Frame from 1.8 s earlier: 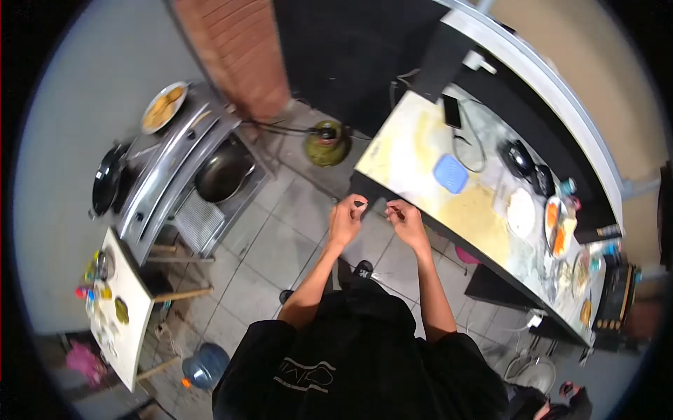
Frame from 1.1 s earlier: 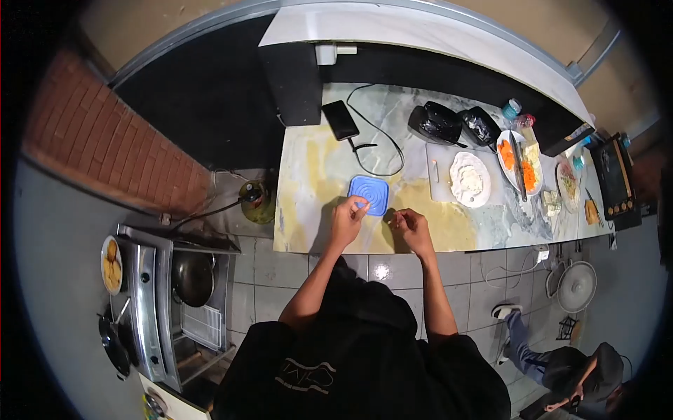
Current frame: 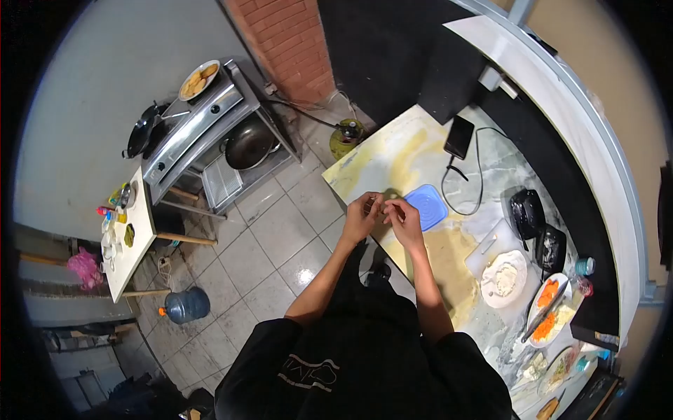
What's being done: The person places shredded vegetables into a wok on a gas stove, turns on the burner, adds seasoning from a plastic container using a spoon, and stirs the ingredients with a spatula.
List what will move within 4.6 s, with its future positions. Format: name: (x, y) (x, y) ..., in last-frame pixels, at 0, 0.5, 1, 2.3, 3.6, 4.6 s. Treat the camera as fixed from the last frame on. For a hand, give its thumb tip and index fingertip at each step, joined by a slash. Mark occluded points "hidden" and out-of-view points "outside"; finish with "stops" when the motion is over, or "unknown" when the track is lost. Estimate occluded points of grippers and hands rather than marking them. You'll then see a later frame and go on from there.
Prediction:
left hand: (380, 199)/(380, 198) (465, 256)/(467, 253) (482, 283)/(487, 277) (501, 256)/(500, 255) (506, 261)/(508, 257) (508, 274)/(506, 253)
right hand: (389, 207)/(386, 204) (479, 271)/(475, 267) (483, 332)/(481, 329) (522, 287)/(524, 288) (518, 285)/(518, 286) (519, 280)/(522, 287)

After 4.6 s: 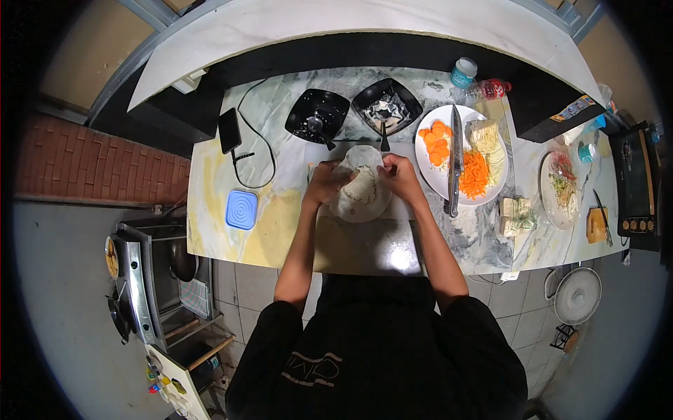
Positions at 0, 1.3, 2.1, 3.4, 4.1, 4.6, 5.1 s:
left hand: (354, 179)/(340, 163) (350, 182)/(351, 165) (352, 184)/(353, 168) (349, 167)/(351, 171) (355, 166)/(355, 173) (355, 166)/(356, 168) (353, 163)/(355, 157)
right hand: (378, 170)/(389, 171) (367, 171)/(365, 161) (369, 174)/(363, 160) (368, 163)/(376, 157) (371, 164)/(385, 164) (383, 166)/(383, 157) (417, 197)/(416, 188)

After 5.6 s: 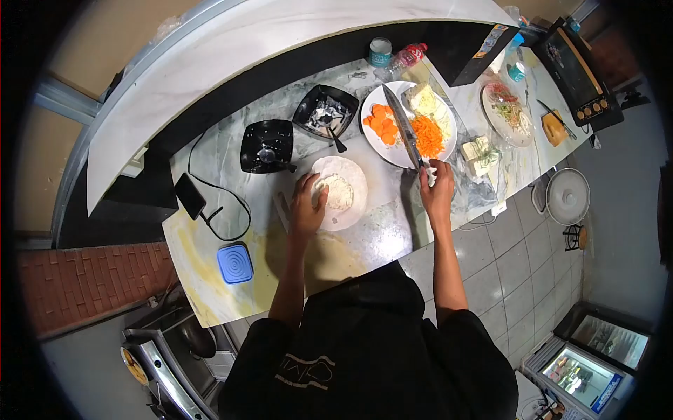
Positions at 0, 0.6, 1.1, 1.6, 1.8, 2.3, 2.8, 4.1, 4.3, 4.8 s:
handful of shredded carrot and cabbage: hidden hidden hidden hidden hidden (428, 129) (431, 123) (389, 154) (381, 157) (381, 161)
left hand: (325, 188)/(317, 174) (406, 185)/(398, 169) (415, 173)/(410, 161) (405, 160)/(411, 153) (402, 162)/(408, 155) (397, 152)/(404, 148) (397, 142)/(404, 138) (375, 138)/(388, 126) (367, 140)/(381, 130) (368, 146)/(385, 134)
right hand: (427, 169)/(432, 163) (432, 139)/(435, 120) (433, 132)/(432, 124) (431, 126)/(431, 119) (435, 126)/(432, 120) (434, 122)/(433, 118) (431, 122)/(427, 120) (433, 125)/(428, 124) (419, 157)/(426, 156) (427, 141)/(429, 126)

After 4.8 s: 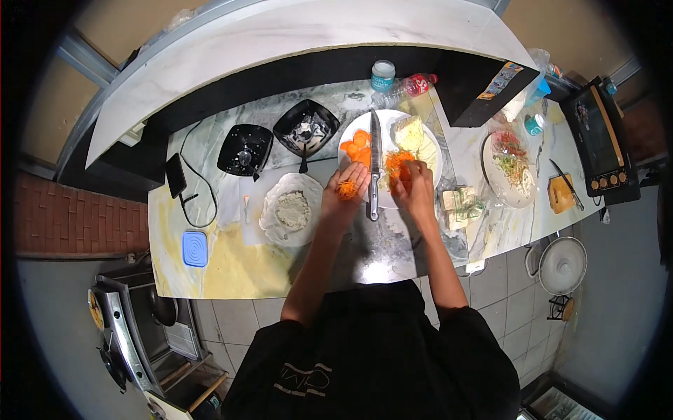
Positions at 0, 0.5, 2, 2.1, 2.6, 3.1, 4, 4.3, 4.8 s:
handful of shredded carrot and cabbage: (346, 190) (344, 192) (347, 197) (346, 198) (350, 195) (367, 185) (378, 183) (363, 185) (308, 201)
left hand: (335, 172)/(357, 163) (333, 175)/(353, 166) (336, 181)/(354, 172) (336, 182)/(353, 172) (339, 176)/(359, 169) (360, 168)/(379, 159) (368, 164)/(386, 157) (353, 166)/(369, 157) (287, 185)/(304, 172)
right hand: (399, 181)/(405, 165) (413, 175)/(407, 160) (393, 172)/(397, 164) (393, 173)/(396, 166) (401, 166)/(403, 160) (404, 161)/(404, 156) (400, 172)/(395, 164) (425, 162)/(422, 160) (331, 178)/(326, 178)

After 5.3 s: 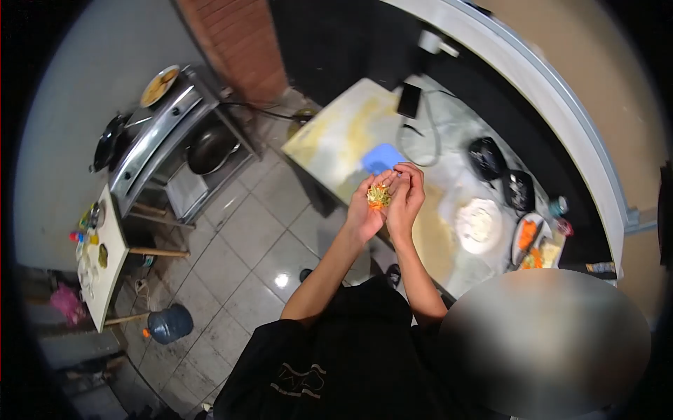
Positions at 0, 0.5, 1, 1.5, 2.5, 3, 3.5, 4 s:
handful of shredded carrot and cabbage: (379, 196) (222, 185) (137, 169) (103, 169) (115, 152) stops
left hand: (371, 174)/(390, 169) (209, 172)/(216, 163) (128, 164)/(131, 155) (98, 167)/(97, 160) (109, 137)/(113, 143) (81, 150)/(85, 148) (86, 177)/(91, 177) (105, 192)/(109, 190)
right hand: (404, 175)/(398, 168) (213, 156)/(210, 155) (143, 141)/(140, 143) (126, 169)/(127, 169) (131, 168)/(135, 167) (130, 181)/(133, 177) stops

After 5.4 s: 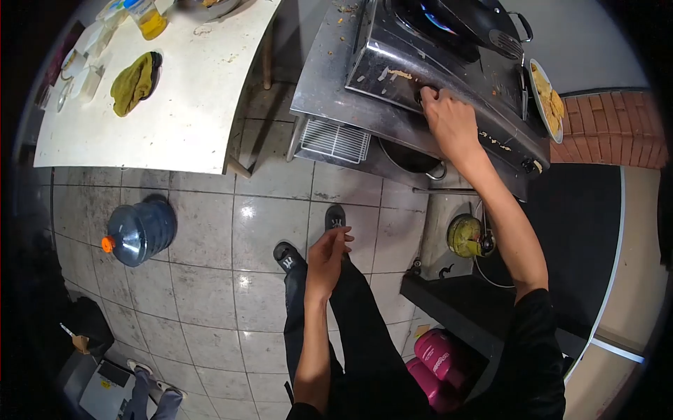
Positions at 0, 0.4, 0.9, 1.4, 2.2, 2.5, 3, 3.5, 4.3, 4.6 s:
handful of shredded carrot and cabbage: (455, 24) (455, 24) (455, 24) (455, 24) (455, 24) (455, 24) (455, 24) (455, 24) (455, 24) (445, 9)
slotted metal spatula: (516, 55) (516, 55) (516, 55) (516, 55) (516, 55) (516, 55) (516, 55) (516, 55) (536, 61) (490, 29)
left hand: (343, 234)/(350, 230) (337, 231)/(345, 226) (338, 232)/(346, 227) (336, 231)/(345, 227) (341, 232)/(350, 228) (339, 219)/(348, 215) (337, 133)/(337, 150) outside outside outside
right hand: (436, 107)/(435, 102) (431, 107)/(433, 101) (427, 105)/(434, 103) (427, 100)/(434, 103) (425, 101)/(435, 106) (504, 114)/(515, 110) (502, 174)/(506, 169) (521, 123)/(533, 111) (580, 101)/(578, 89) (534, 57)/(531, 44)

